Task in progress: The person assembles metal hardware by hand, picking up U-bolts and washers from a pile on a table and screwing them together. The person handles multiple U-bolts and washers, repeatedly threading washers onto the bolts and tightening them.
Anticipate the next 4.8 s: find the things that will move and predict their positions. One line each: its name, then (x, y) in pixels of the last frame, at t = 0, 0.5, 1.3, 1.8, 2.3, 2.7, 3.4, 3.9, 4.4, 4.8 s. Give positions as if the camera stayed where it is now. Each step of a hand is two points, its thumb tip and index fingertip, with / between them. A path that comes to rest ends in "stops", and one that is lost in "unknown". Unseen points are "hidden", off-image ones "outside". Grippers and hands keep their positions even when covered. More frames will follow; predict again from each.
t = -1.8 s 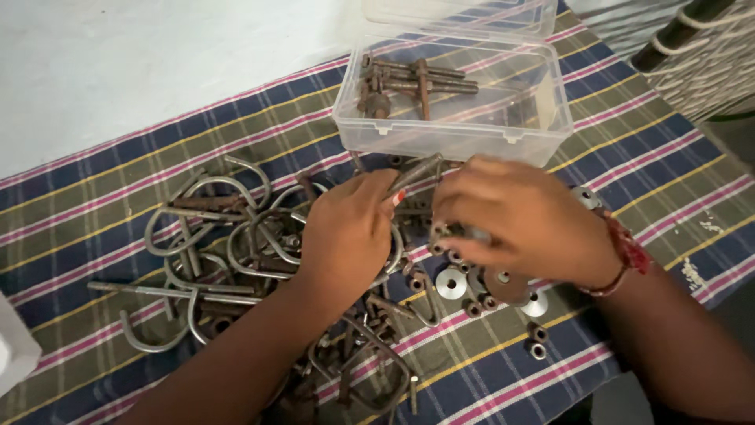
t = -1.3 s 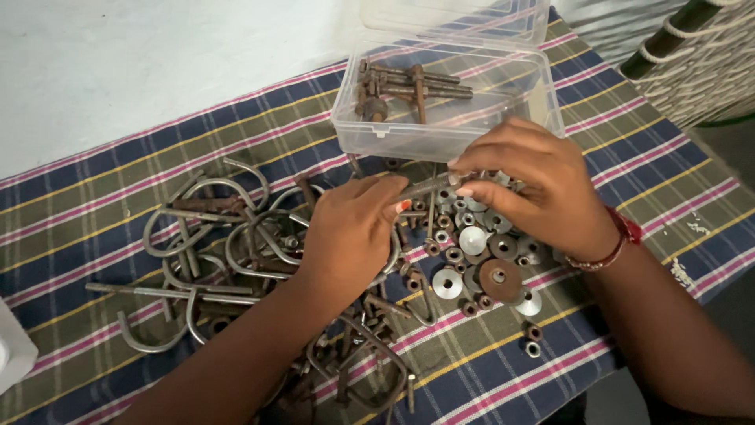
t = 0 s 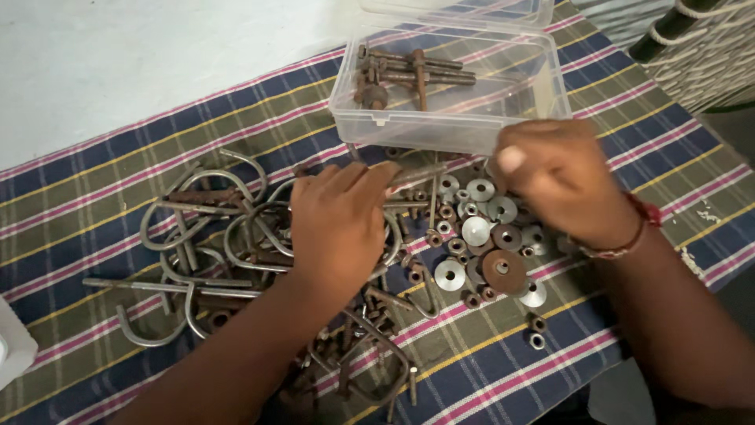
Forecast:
long threaded steel bolt: (410, 178) (421, 181) (427, 193) (421, 186) (393, 161) (395, 161) (408, 170) (415, 177) (419, 175) (421, 177)
small metal hex nut: hidden hidden hidden hidden hidden (407, 262) (463, 169) (453, 165) (456, 163) (462, 167)
left hand: (378, 192)/(393, 171) (387, 194)/(403, 178) (389, 197)/(409, 182) (389, 196)/(404, 181) (374, 182)/(380, 163) (379, 183)/(379, 159) (386, 190)/(393, 165) (387, 193)/(401, 170) stops
right hand: (506, 157)/(521, 185) (461, 191)/(462, 163) (462, 184)/(504, 191) (451, 204)/(452, 174) (506, 138)/(502, 172) (442, 282)/(417, 267) (465, 179)/(469, 159) (464, 176)/(456, 154) (464, 174)/(456, 153) (460, 178)/(469, 157)

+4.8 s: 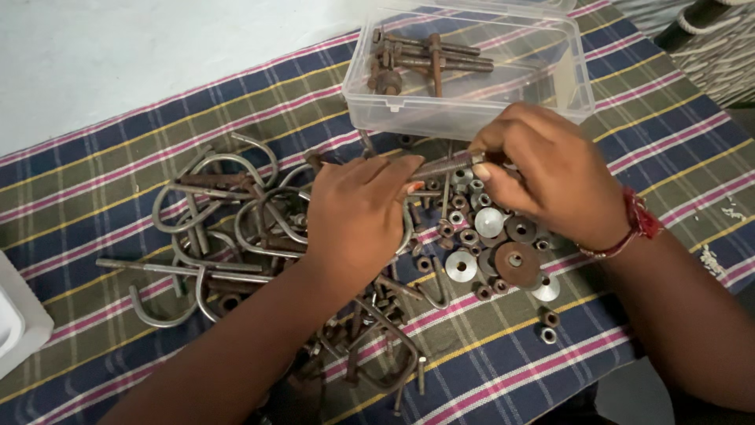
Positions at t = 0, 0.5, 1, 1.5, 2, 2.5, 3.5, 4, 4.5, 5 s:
long threaded steel bolt: (436, 168) (416, 152) (404, 134) (407, 138) (411, 139) (418, 148) (434, 168) (421, 150) (423, 150) (429, 165)
small metal hex nut: (478, 158) (503, 153) hidden hidden hidden hidden hidden hidden hidden hidden
rusty hex nut: hidden hidden hidden hidden hidden (442, 189) (473, 163) (466, 175) hidden hidden
dark hex nut: hidden hidden hidden hidden hidden hidden hidden hidden (462, 203) (471, 175)
left hand: (406, 185)/(417, 161) (397, 175)/(405, 147) (389, 164)/(391, 143) (393, 165)/(392, 146) (397, 166)/(394, 144) (398, 172)/(400, 147) (409, 182)/(421, 164) (395, 170)/(402, 142) (399, 172)/(404, 146) (397, 181)/(418, 157)
right hand: (476, 169)/(486, 147) (509, 156)/(511, 138) (451, 210)/(438, 200) (454, 212)/(448, 195) (471, 205)/(439, 197) (452, 208)/(450, 187) (474, 181)/(485, 158) (464, 194)/(473, 169) (469, 216)/(459, 197) (474, 184)/(468, 165)

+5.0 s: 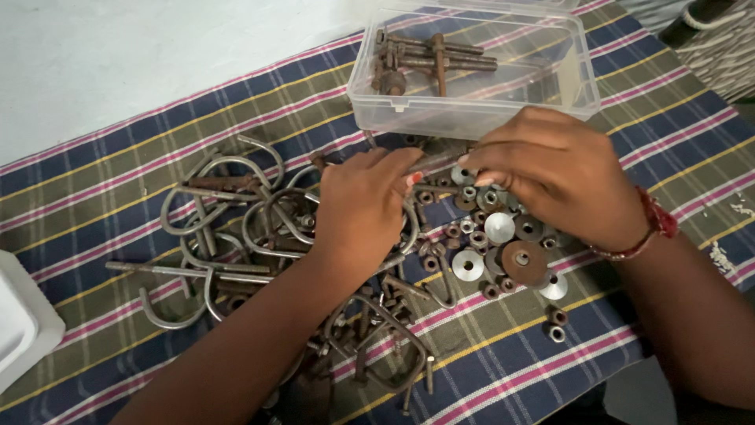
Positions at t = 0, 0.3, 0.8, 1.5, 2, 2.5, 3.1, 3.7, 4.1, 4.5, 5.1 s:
long threaded steel bolt: (429, 163) (435, 164) (437, 164) (443, 172) (422, 145) (418, 145) (435, 157) (445, 164) (447, 170) (440, 161) (435, 155)
dark hex nut: (471, 172) (474, 156) (474, 153) hidden hidden hidden hidden hidden hidden hidden hidden
brown hex nut: hidden hidden hidden hidden hidden (451, 193) (484, 149) (482, 158) (486, 162) (477, 149) hidden
left hand: (398, 180)/(418, 155) (408, 181)/(420, 156) (405, 181)/(421, 159) (410, 187)/(428, 164) (401, 167)/(404, 143) (401, 169)/(406, 144) (407, 178)/(417, 155) (418, 182)/(426, 161) (408, 190)/(426, 166) (408, 182)/(420, 162) (404, 178)/(411, 154)
right hand: (474, 181)/(467, 163) (475, 171)/(475, 151) (488, 151)/(470, 143) (473, 147)/(497, 163) (457, 181)/(447, 163) (451, 211)/(450, 189) (481, 168)/(484, 142) (478, 177)/(485, 149) (471, 186)/(495, 159) (476, 164)/(490, 157) (468, 186)/(466, 164)

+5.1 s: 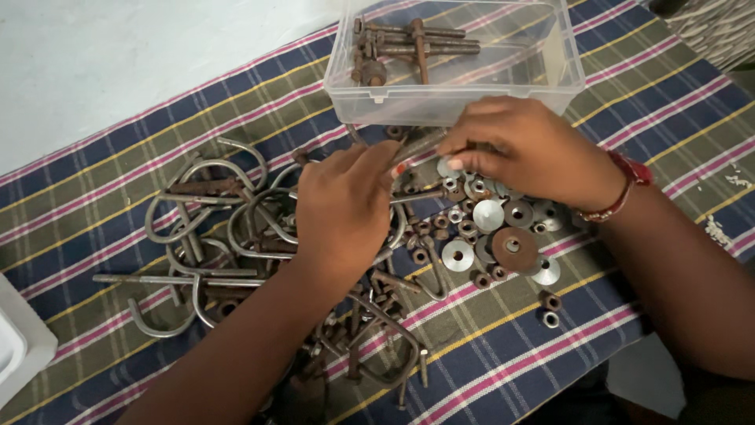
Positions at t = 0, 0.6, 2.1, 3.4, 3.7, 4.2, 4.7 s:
long threaded steel bolt: (416, 146) (418, 145) (415, 145) (426, 153) (427, 153) (432, 160) (431, 166)
shiny silver hex nut: hidden (451, 165) (445, 130) hidden hidden (470, 153) (460, 154)
left hand: (387, 172)/(392, 147) (384, 174)/(393, 147) (378, 172)/(391, 151) (392, 175)/(401, 157) (390, 180)/(401, 157) (397, 183)/(408, 159) (399, 184)/(415, 162)
right hand: (455, 176)/(452, 154) (463, 179)/(442, 156) (456, 150)/(459, 136) (485, 198)/(465, 160) (480, 200)/(469, 177) (468, 174)/(476, 145) (458, 173)/(472, 155)

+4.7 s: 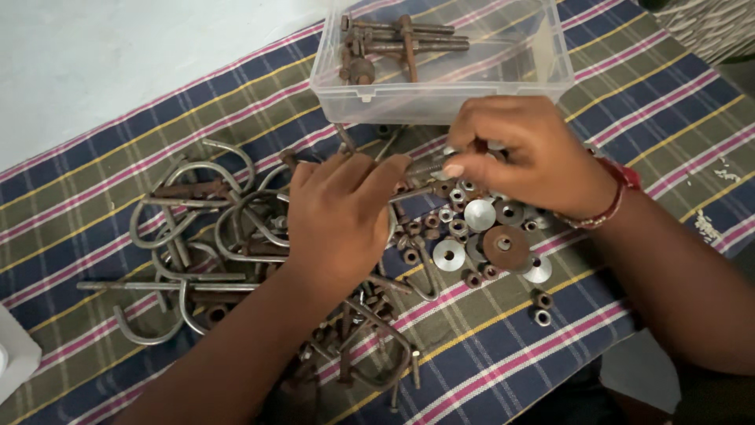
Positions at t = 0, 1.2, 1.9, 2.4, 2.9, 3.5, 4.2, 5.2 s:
right hand: (448, 173)/(462, 155) (506, 154)/(533, 145) (466, 173)/(468, 149) (460, 164)/(458, 137) (465, 159)/(458, 134) (462, 153)/(476, 154) (456, 171)/(454, 145) (545, 145)/(539, 128)

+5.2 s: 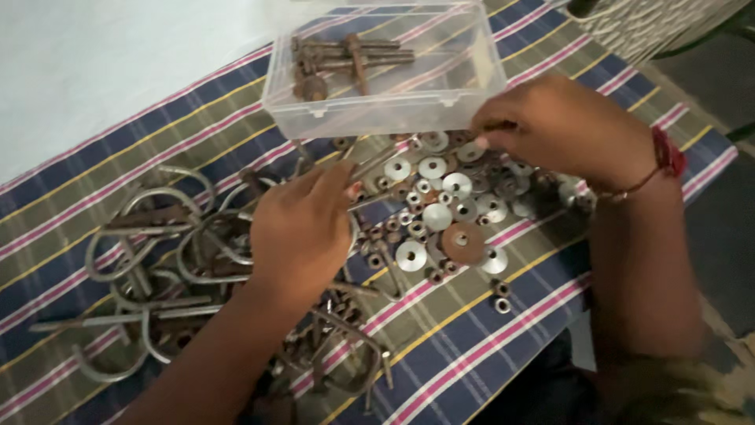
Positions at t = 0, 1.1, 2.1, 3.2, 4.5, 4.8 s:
right hand: (485, 144)/(480, 128) (561, 200)/(559, 154) (551, 150)/(540, 139) (415, 130)/(409, 111) (443, 134)/(467, 131) (442, 141)/(451, 132)

